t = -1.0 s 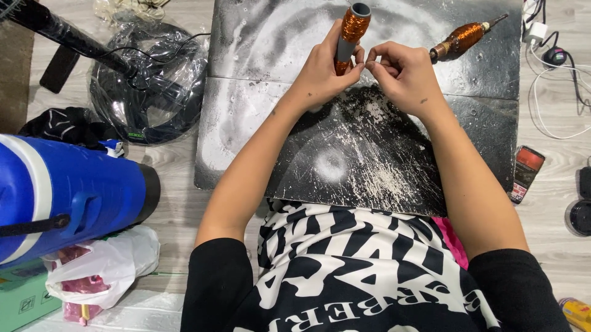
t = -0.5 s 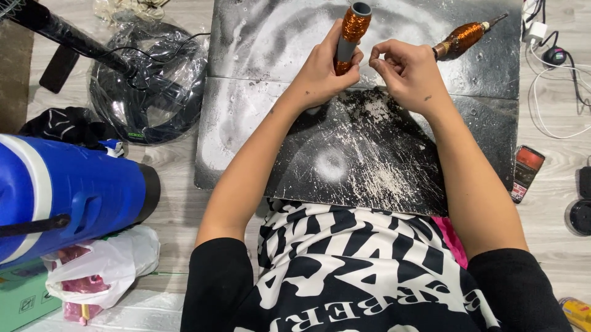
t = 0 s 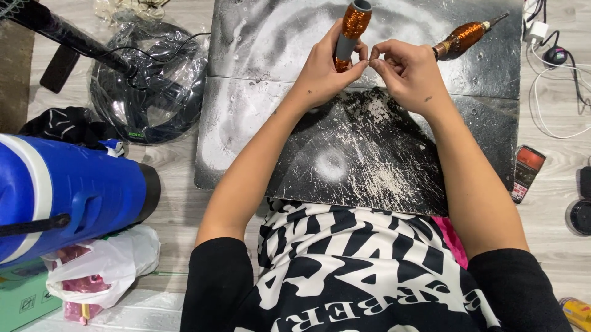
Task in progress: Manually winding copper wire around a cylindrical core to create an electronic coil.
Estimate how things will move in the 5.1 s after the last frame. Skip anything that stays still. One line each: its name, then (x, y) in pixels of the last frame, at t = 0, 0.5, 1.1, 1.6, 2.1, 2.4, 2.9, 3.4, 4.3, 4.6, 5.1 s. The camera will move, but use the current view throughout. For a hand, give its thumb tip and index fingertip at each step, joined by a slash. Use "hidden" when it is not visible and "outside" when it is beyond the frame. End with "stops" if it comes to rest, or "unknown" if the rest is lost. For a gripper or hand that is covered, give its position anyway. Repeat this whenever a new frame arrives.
gray cylindrical core wound with copper wire: (349, 37) (343, 34) (339, 33) (340, 33) (338, 33) (335, 32) (328, 31) (325, 31) stops
left hand: (366, 65)/(365, 22) (357, 66)/(360, 25) (356, 65)/(357, 32) (358, 64)/(357, 33) (356, 62)/(354, 34) (350, 63)/(351, 31) (341, 61)/(342, 24) (341, 58)/(339, 24) (340, 55)/(338, 21) (341, 57)/(338, 27) (341, 59)/(337, 28)

